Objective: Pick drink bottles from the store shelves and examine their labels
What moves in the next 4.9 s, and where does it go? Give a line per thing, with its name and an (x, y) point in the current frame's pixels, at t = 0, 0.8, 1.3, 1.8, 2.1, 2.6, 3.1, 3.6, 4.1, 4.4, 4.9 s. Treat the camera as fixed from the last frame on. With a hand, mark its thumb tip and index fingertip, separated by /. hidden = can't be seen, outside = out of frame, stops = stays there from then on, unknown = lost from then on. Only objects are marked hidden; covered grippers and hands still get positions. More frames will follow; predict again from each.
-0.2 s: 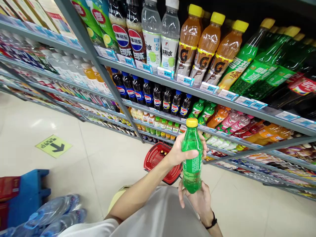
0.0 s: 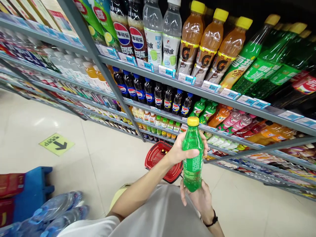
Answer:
green Sprite bottle with yellow cap: (193, 155) (189, 152) (192, 152) (187, 154) (186, 156) (187, 155) (184, 153) (168, 148) (159, 146) (153, 143) (157, 143)
left hand: (200, 154)/(204, 140) (194, 152)/(197, 138) (198, 150)/(198, 139) (183, 144)/(192, 135) (180, 146)/(191, 134) (187, 152)/(192, 134) (181, 149)/(188, 135) (166, 147)/(169, 132) (157, 141)/(159, 130) (155, 137)/(156, 129) (162, 130)/(165, 126)
right hand: (201, 178)/(184, 182) (192, 184)/(189, 170) (189, 177)/(202, 168) (204, 187)/(181, 179) (202, 189)/(183, 181) (187, 178)/(203, 172) (178, 181)/(193, 164) (172, 178)/(180, 159) (162, 173)/(170, 157) (154, 169)/(161, 157) (160, 169)/(161, 159)

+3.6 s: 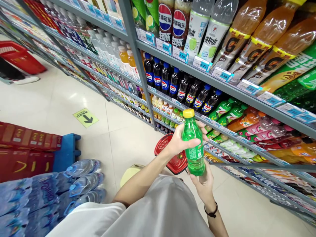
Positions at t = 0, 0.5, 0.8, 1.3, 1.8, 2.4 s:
green Sprite bottle with yellow cap: (193, 144) (183, 139) (177, 135) (181, 136) (202, 147) (233, 168)
left hand: (200, 143)/(201, 128) (188, 135)/(188, 124) (184, 130)/(184, 122) (190, 124)/(191, 121) (213, 132)/(212, 130) (247, 157)/(243, 151)
right hand: (191, 173)/(199, 156) (181, 165)/(188, 152) (173, 160)/(180, 150) (180, 161)/(180, 152) (204, 173)/(188, 168) (222, 195)/(237, 186)

